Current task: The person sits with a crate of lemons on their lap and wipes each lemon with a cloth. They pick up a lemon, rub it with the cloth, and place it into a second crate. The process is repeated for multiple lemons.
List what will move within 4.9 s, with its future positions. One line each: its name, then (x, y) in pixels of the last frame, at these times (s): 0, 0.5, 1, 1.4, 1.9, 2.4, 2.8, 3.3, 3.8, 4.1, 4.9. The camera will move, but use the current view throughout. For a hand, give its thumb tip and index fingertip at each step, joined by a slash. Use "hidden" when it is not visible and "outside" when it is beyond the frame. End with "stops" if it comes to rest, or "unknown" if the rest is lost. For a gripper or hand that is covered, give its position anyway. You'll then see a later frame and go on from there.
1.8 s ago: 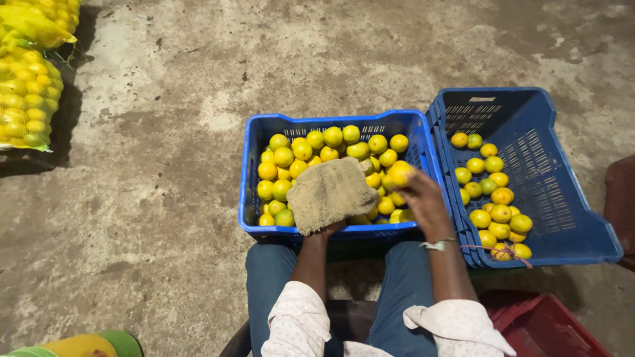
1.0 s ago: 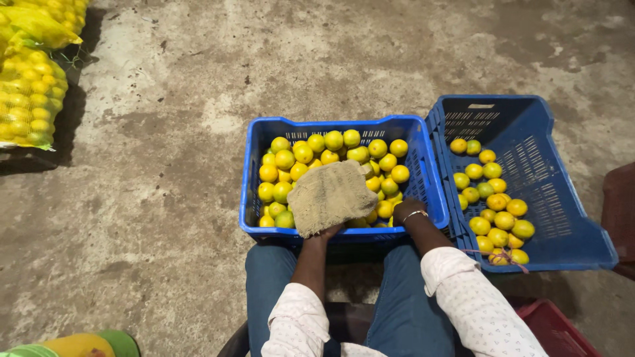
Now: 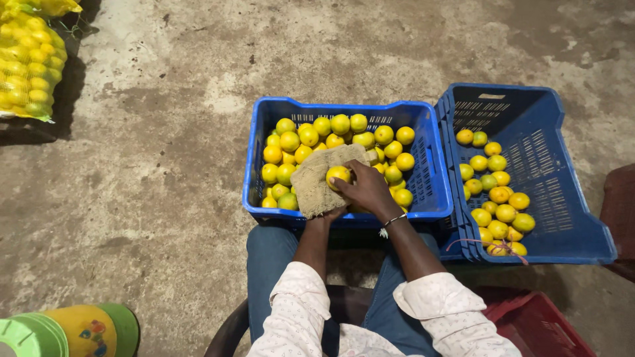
yellow lemon: (338, 178) (335, 183) (339, 175) (344, 172) (341, 180) (342, 183) (343, 183) (352, 177) (348, 177) (354, 169) (349, 178)
right hand: (334, 185)/(345, 170) (333, 195)/(336, 174) (342, 176)/(343, 160) (337, 184)/(346, 158) (336, 192)/(346, 173) (335, 199)/(341, 176) (335, 198)/(342, 174) (340, 190)/(351, 167) (342, 189)/(350, 163) (345, 182)/(356, 159) (348, 192)/(349, 166)

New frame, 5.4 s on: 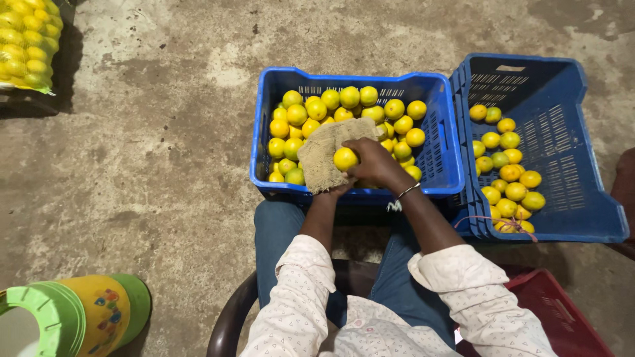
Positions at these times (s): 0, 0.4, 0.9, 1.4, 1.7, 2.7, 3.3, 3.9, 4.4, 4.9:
yellow lemon: (346, 159) (349, 160) (353, 147) (350, 151) (343, 160) (351, 154) (345, 163) (356, 153) (355, 156) (345, 161)
right hand: (346, 177)/(343, 145) (348, 172)/(348, 149) (359, 147)/(356, 128) (343, 165)/(345, 141) (343, 173)/(344, 150) (348, 165)/(349, 141) (340, 169)/(341, 143) (347, 162)/(355, 136) (345, 167)/(354, 141) (333, 169)/(343, 145)

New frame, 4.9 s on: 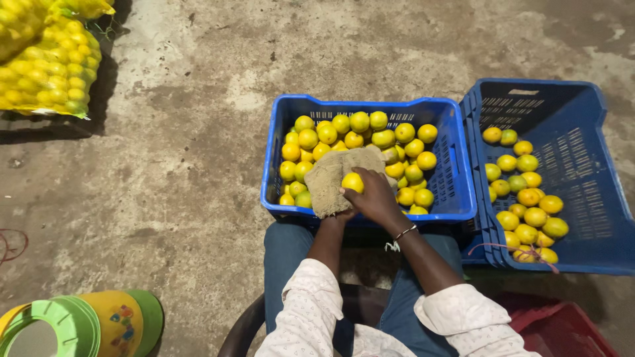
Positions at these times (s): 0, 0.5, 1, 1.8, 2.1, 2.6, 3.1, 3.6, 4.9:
yellow lemon: (353, 183) (361, 173) (359, 177) (356, 172) (358, 171) (362, 172) (355, 177) (354, 180) (358, 170)
right hand: (341, 191)/(352, 167) (347, 178)/(360, 161) (347, 183)/(367, 167) (343, 182)/(366, 167) (343, 185)/(365, 163) (349, 182)/(362, 159) (345, 186)/(358, 163) (344, 192)/(353, 171) (351, 174)/(363, 158)

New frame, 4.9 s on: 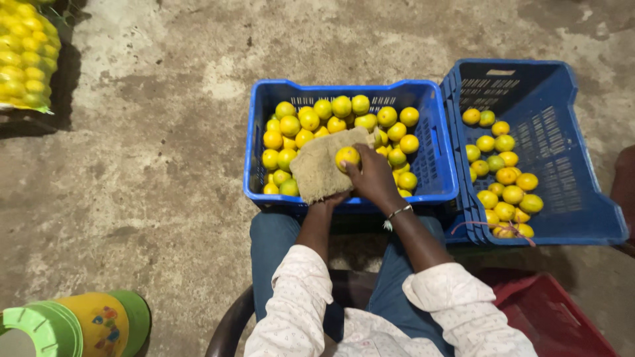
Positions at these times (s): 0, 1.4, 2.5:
yellow lemon: (347, 159) (490, 162) (484, 185)
right hand: (341, 163)/(353, 146) (471, 158)/(445, 159) (364, 205)/(359, 191)

